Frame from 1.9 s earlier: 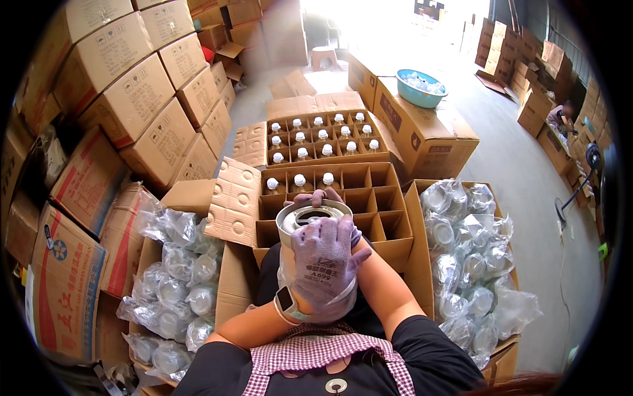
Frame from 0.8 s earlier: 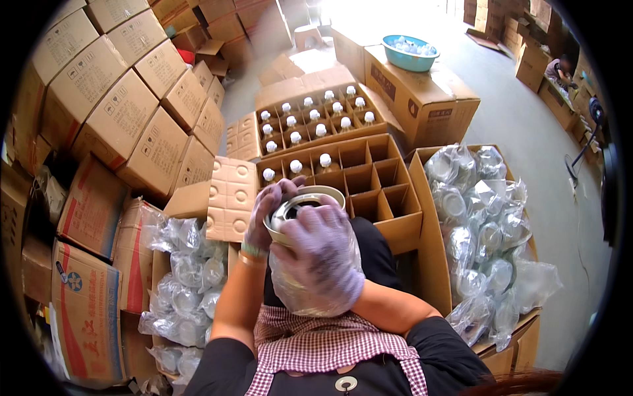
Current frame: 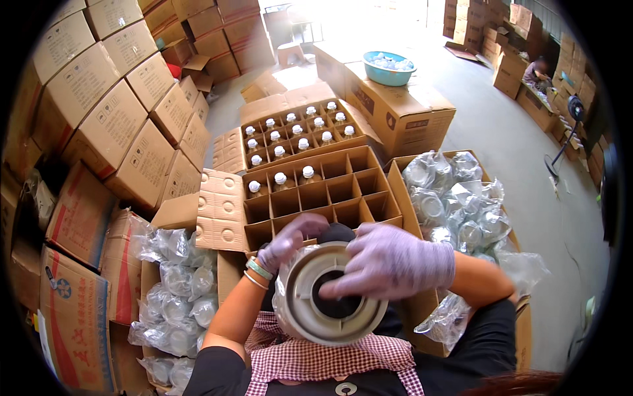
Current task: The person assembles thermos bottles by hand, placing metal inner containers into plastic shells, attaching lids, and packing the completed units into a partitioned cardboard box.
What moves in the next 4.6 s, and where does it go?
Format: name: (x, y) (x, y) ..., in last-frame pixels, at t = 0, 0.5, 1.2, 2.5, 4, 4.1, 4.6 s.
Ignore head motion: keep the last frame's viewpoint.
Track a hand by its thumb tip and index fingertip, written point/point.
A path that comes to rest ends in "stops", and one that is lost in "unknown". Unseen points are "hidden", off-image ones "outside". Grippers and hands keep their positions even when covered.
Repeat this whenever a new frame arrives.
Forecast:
pink thermos in plastic bag: (326, 292) (330, 277) (295, 305) (164, 255) hidden hidden hidden
left hand: (297, 235)/(326, 223) (283, 280)/(293, 279) (237, 307)/(233, 299) (160, 270)/(159, 267) (189, 231)/(190, 228) (189, 239)/(189, 235) (215, 266)/(207, 260)
right hand: (355, 292)/(333, 293) (332, 254)/(357, 236) (357, 273)/(362, 259) (157, 253)/(148, 227) (220, 276)/(199, 271) (220, 277)/(199, 272) (237, 297)/(208, 296)

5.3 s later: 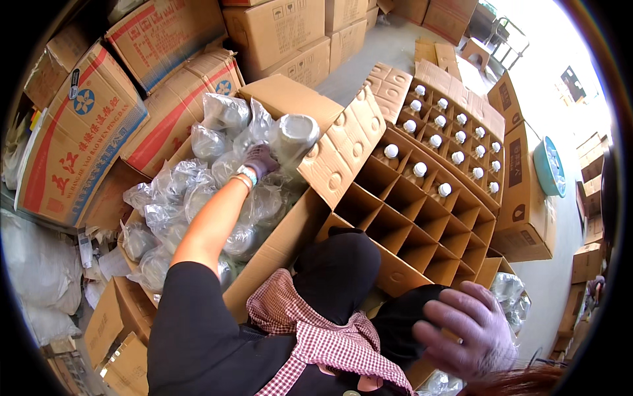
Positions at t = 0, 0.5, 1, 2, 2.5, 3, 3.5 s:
green thermos shell in plastic bag: (292, 142) (278, 142) (291, 135) (390, 279) (400, 293) (418, 300) (407, 302)
gray round thermos base cap: hidden hidden hidden (437, 249) (468, 294) (474, 290) (467, 285)
left hand: (272, 168)/(265, 156) (269, 166)/(270, 163) (275, 160)/(255, 127) (384, 314)/(388, 224) (395, 303)/(402, 242) (433, 365)/(465, 309) (438, 317)/(454, 270)
right hand: (424, 349)/(417, 330) (417, 346)/(415, 319) (418, 344)/(419, 318) (383, 317)/(456, 271) (425, 328)/(484, 304) (464, 243)/(479, 228) (491, 315)/(489, 260)

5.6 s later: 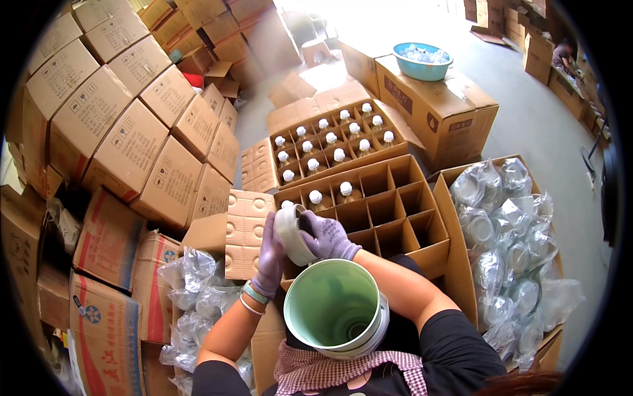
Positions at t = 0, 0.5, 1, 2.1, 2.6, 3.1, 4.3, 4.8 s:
green thermos shell in plastic bag: (335, 310) (335, 310) (335, 310) (352, 293) (355, 291) (356, 291) (347, 302) (350, 303)
gray round thermos base cap: (294, 235) (311, 234) (247, 296) (284, 321) (277, 290) (274, 292) (334, 250) (341, 260)
silver thermos inner liner: (347, 193) (347, 193) (349, 193) (332, 243) (343, 256) (338, 256) (339, 281) hidden
left hand: (291, 236)/(299, 217) (331, 251)/(309, 222) (243, 285)/(267, 275) (301, 298)/(315, 272) (271, 267)/(304, 240) (281, 276)/(309, 253) (314, 278)/(308, 234) (333, 291)/(324, 263)
right hand: (297, 230)/(295, 213) (310, 211)/(307, 218) (345, 195)/(343, 184) (363, 262)/(360, 200) (323, 261)/(340, 241) (342, 269)/(324, 247) (360, 266)/(351, 232) (382, 285)/(361, 245)

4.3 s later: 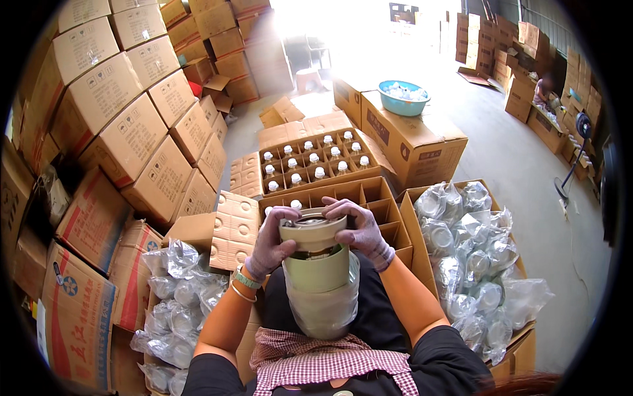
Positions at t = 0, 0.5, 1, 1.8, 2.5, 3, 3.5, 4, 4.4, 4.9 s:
green thermos shell in plastic bag: (320, 289) (323, 290) (324, 289) (324, 284) (323, 282) (320, 285) (317, 288) (305, 281) (350, 295) (364, 307)
gray round thermos base cap: (314, 228) (319, 235) (318, 238) (315, 235) (314, 234) (314, 230) (318, 240) (297, 230) (372, 251) (400, 281)
left hand: (298, 246)/(294, 216) (312, 259)/(306, 238) (345, 254)/(329, 240) (302, 243)/(301, 236) (282, 207)/(300, 221) (286, 214)/(292, 222) (295, 231)/(299, 240) (271, 203)/(279, 221) (327, 267)/(337, 261) (350, 314)/(334, 286)
right hand: (334, 240)/(327, 217) (351, 252)/(334, 226) (340, 208)/(329, 223) (339, 215)/(337, 230) (324, 240)/(322, 226) (318, 238)/(329, 227) (332, 242)/(345, 243) (310, 225)/(311, 224) (399, 254)/(399, 257) (408, 287)/(403, 270)

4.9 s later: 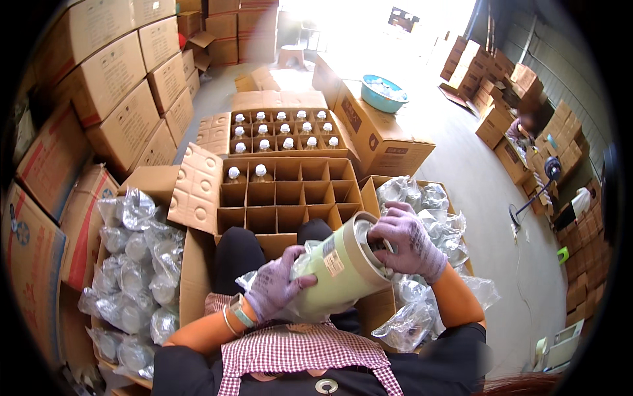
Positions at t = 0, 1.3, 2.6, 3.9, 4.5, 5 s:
green thermos shell in plastic bag: (321, 277) (223, 298) (175, 202) hidden hidden hidden
gray round thermos base cap: (368, 249) (168, 319) hidden hidden hidden hidden
green thermos shell in plastic bag: hidden hidden (134, 208) (181, 221) (281, 250) (285, 244)
left hand: (315, 278)/(299, 250) (152, 291)/(160, 293) (184, 242)/(188, 233) (179, 254)/(152, 237) (282, 269)/(249, 210) (214, 218)/(227, 210)
right hand: (374, 256)/(372, 239) (301, 249)/(302, 223) (143, 181)/(146, 159) (198, 184)/(184, 191) (285, 267)/(299, 235) (320, 233)/(323, 204)

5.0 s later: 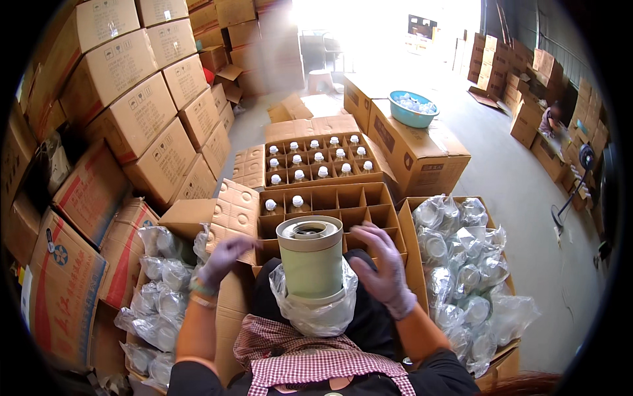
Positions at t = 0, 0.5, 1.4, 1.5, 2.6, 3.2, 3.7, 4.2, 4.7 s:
gray round thermos base cap: (310, 232) (314, 241) (304, 214) (301, 205) (290, 217) (293, 215) (284, 225) (265, 219) (267, 229)
left hand: (248, 251)/(261, 244) (296, 268)/(299, 231) (300, 235)/(298, 197) (292, 222)/(293, 195) (302, 238)/(288, 206) (298, 239)/(296, 200) (285, 248)/(276, 204) (247, 211)/(269, 207) (246, 222)/(266, 220)
right hand: (347, 265)/(349, 237) (353, 227)/(343, 212) (342, 189)/(321, 185) (340, 182)/(322, 175) (291, 206)/(278, 210) (288, 211)/(278, 207) (283, 211)/(270, 212) (271, 230)/(272, 202) (274, 242)/(262, 216)

